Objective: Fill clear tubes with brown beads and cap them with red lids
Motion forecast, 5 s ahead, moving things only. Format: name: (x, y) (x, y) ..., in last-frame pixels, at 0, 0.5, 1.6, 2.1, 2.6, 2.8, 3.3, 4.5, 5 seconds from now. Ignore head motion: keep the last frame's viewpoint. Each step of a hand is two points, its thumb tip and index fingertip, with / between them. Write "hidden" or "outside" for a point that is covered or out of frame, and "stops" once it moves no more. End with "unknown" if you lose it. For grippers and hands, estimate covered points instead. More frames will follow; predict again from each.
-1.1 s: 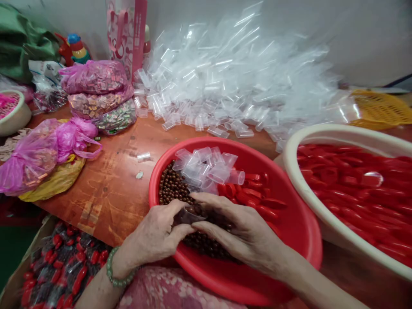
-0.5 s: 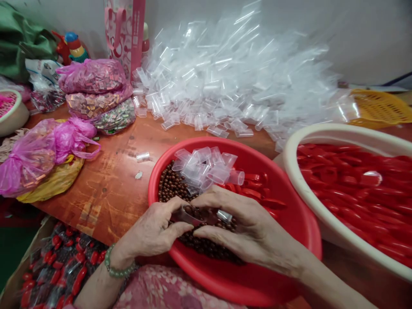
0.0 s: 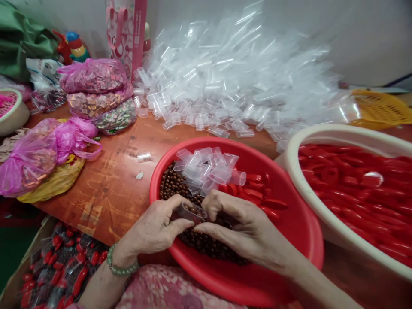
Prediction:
clear tube of brown beads: (187, 215) (196, 223) (206, 223) (206, 223) (210, 225) (209, 225) (216, 231) (215, 229) (206, 226)
red flip-top lid: hidden (263, 222) (251, 222) (243, 222) (234, 230) (231, 230) (249, 224) (219, 220) (209, 217)
left hand: (192, 222)/(198, 218) (208, 236)/(211, 229) (235, 234)/(221, 226) (231, 233)/(222, 225) (229, 236)/(226, 230) (228, 237)/(227, 229) (239, 244)/(236, 239) (241, 246)/(231, 248) (249, 241)/(229, 244)
right hand: (196, 224)/(217, 229) (269, 223)/(267, 226) (237, 222)/(249, 203) (239, 226)/(259, 192) (235, 236)/(228, 213) (235, 241)/(227, 230) (250, 229)/(249, 213) (211, 251)/(211, 211) (204, 239)/(200, 201)

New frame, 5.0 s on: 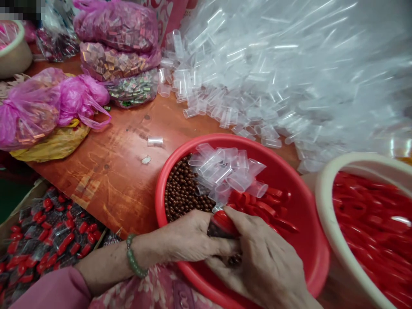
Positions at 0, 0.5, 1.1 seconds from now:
clear tube of brown beads: (219, 230) (209, 234) (196, 238)
red flip-top lid: (225, 221) (216, 216) (205, 220)
left hand: (282, 265)/(240, 254) (209, 192)/(237, 238) (194, 198)/(217, 241)
right hand: (209, 240)/(221, 202) (198, 235)/(212, 199) (197, 245)/(205, 195)

